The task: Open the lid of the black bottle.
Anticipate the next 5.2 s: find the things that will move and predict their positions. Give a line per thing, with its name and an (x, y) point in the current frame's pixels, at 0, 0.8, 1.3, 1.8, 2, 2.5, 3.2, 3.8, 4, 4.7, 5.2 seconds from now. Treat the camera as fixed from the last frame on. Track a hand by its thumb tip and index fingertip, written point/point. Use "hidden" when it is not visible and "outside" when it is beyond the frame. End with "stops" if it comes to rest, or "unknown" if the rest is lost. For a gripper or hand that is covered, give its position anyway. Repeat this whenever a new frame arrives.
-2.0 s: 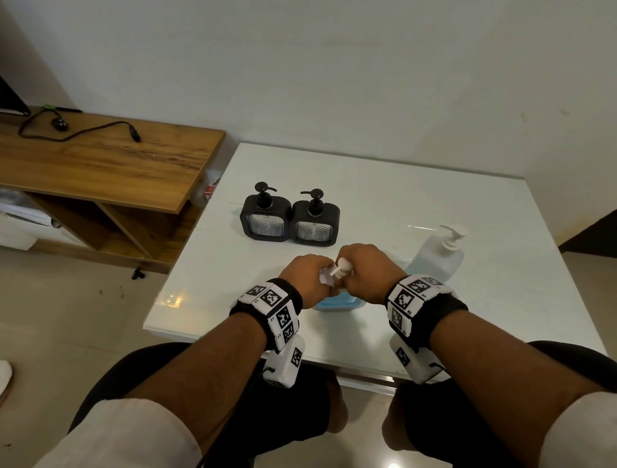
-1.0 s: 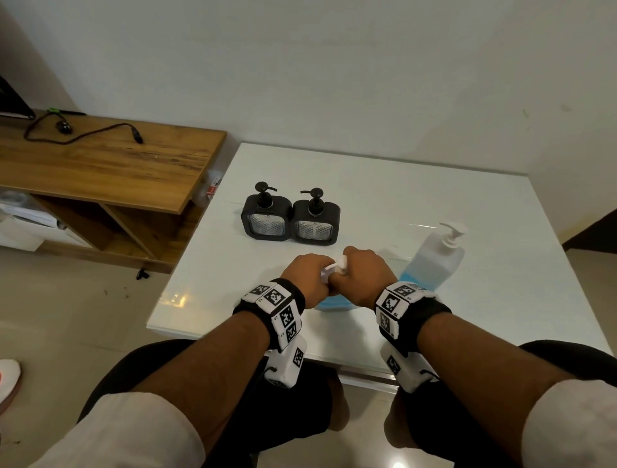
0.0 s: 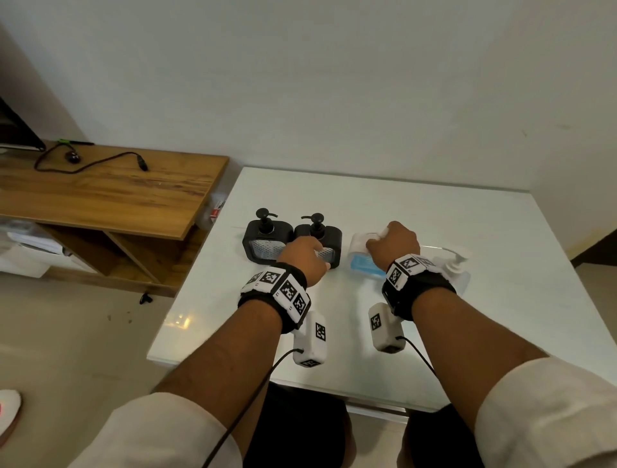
black square bottle with clear window: (321, 245) (321, 245) (312, 248) (317, 269) (330, 297) (338, 320) (332, 325) stops
black pump lid with dip tube: (316, 224) (316, 224) (314, 230) (319, 245) (328, 270) (335, 291) (328, 301) stops
left hand: (327, 261)/(319, 246) (305, 245)/(301, 233) (291, 250)/(285, 239) (296, 264)/(286, 246) (307, 288)/(296, 258) (328, 330)/(323, 299) (324, 333)/(325, 302) (323, 335)/(327, 306) (324, 334)/(327, 306) (321, 333)/(326, 303) (325, 329)/(326, 305)
right hand: (373, 239)/(382, 238) (355, 217)/(361, 205) (314, 233)/(302, 219) (320, 246)/(311, 229) (327, 269)/(319, 256) (331, 293)/(325, 277) (315, 308)/(345, 309) (318, 308)/(346, 311) (318, 309)/(346, 311) (309, 306)/(347, 306) (314, 305)/(345, 311)

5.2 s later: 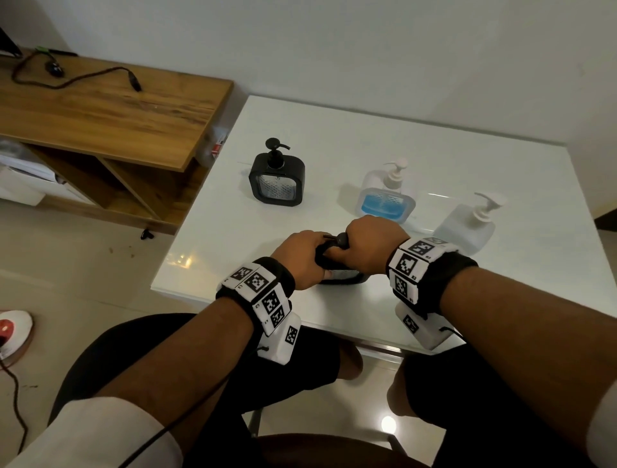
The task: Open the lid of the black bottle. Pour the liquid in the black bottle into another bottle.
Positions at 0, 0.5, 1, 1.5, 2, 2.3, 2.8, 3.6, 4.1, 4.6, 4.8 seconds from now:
black square bottle with clear window: (341, 264) (342, 269) (342, 265) (342, 264) (343, 263) (342, 264) (342, 264) (337, 257) (322, 258) stops
black pump lid with dip tube: (339, 241) (339, 248) (340, 241) (343, 239) (345, 239) (340, 244) (344, 238) (372, 186) (364, 218) (362, 250) (357, 252)
left hand: (335, 270)/(338, 247) (333, 275)/(333, 249) (333, 273)/(335, 242) (332, 274)/(334, 244) (332, 274)/(334, 245) (332, 274)/(332, 245) (332, 275)/(334, 243) (324, 266)/(326, 243) (302, 267)/(311, 240) stops
right hand: (326, 245)/(359, 253) (326, 260)/(350, 256) (323, 253)/(343, 240) (327, 255)/(335, 228) (333, 253)/(335, 223) (330, 259)/(326, 227) (335, 254)/(330, 222) (368, 188)/(377, 166) (352, 222)/(370, 199) (346, 254)/(365, 235) (344, 256)/(360, 241)

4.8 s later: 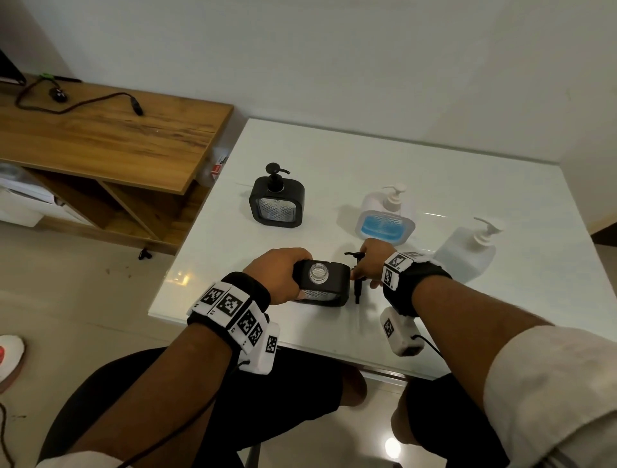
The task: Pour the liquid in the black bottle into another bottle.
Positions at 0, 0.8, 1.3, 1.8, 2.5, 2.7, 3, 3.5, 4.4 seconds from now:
black square bottle with clear window: (322, 284) (341, 272) (421, 246) (418, 265) (422, 270) (423, 270) (413, 270) (390, 268) (394, 268)
black pump lid with dip tube: (359, 276) (360, 296) stops
tall translucent bottle with white pump: (466, 253) (466, 253) (466, 253) (466, 253) (464, 269) (460, 267) (452, 269) (433, 269) (425, 274)
left hand: (303, 294)/(310, 266) (324, 280)/(327, 255) (421, 238)/(411, 213) (438, 245)/(412, 229) (444, 253)/(419, 231) (448, 254)/(422, 230) (440, 249)/(418, 221) (418, 253)/(409, 224) (436, 252)/(422, 210)
right hand: (345, 279)/(361, 263) (364, 238)/(376, 225) (474, 177)/(482, 184) (497, 194)/(476, 223) (476, 205)/(434, 233) (462, 209)/(431, 233) (465, 207)/(429, 235) (444, 206)/(413, 234) (438, 209)/(406, 233)

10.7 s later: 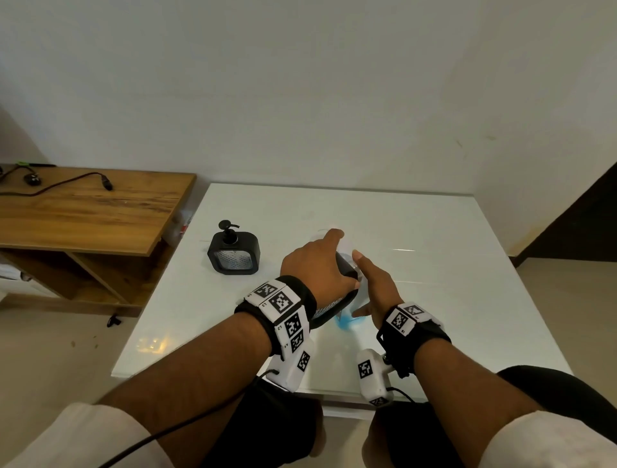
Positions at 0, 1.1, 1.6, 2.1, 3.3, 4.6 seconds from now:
left hand: (357, 275)/(342, 230) (356, 274)/(340, 230) (356, 273)/(339, 228) (354, 273)/(339, 231) (358, 273)/(344, 238) (356, 273)/(346, 255)
right hand: (354, 251)/(339, 265) (349, 247)/(337, 262) (346, 247)/(338, 262) (349, 250)/(337, 264) (349, 257)/(350, 277) (351, 257)/(353, 272)

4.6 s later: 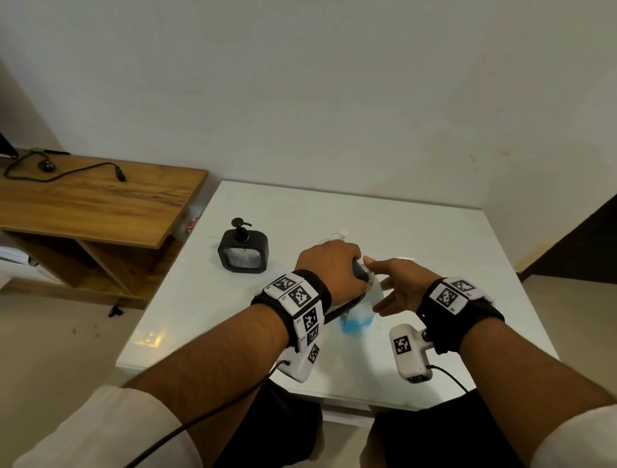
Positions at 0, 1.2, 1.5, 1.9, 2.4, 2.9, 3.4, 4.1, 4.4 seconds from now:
right hand: (363, 262)/(364, 278) (365, 259)/(363, 276) (366, 256)/(362, 276) (373, 252)/(355, 274) (361, 248)/(350, 266) (362, 249)/(353, 267) (368, 249)/(359, 270) (368, 251)/(347, 271) (373, 247)/(348, 276)

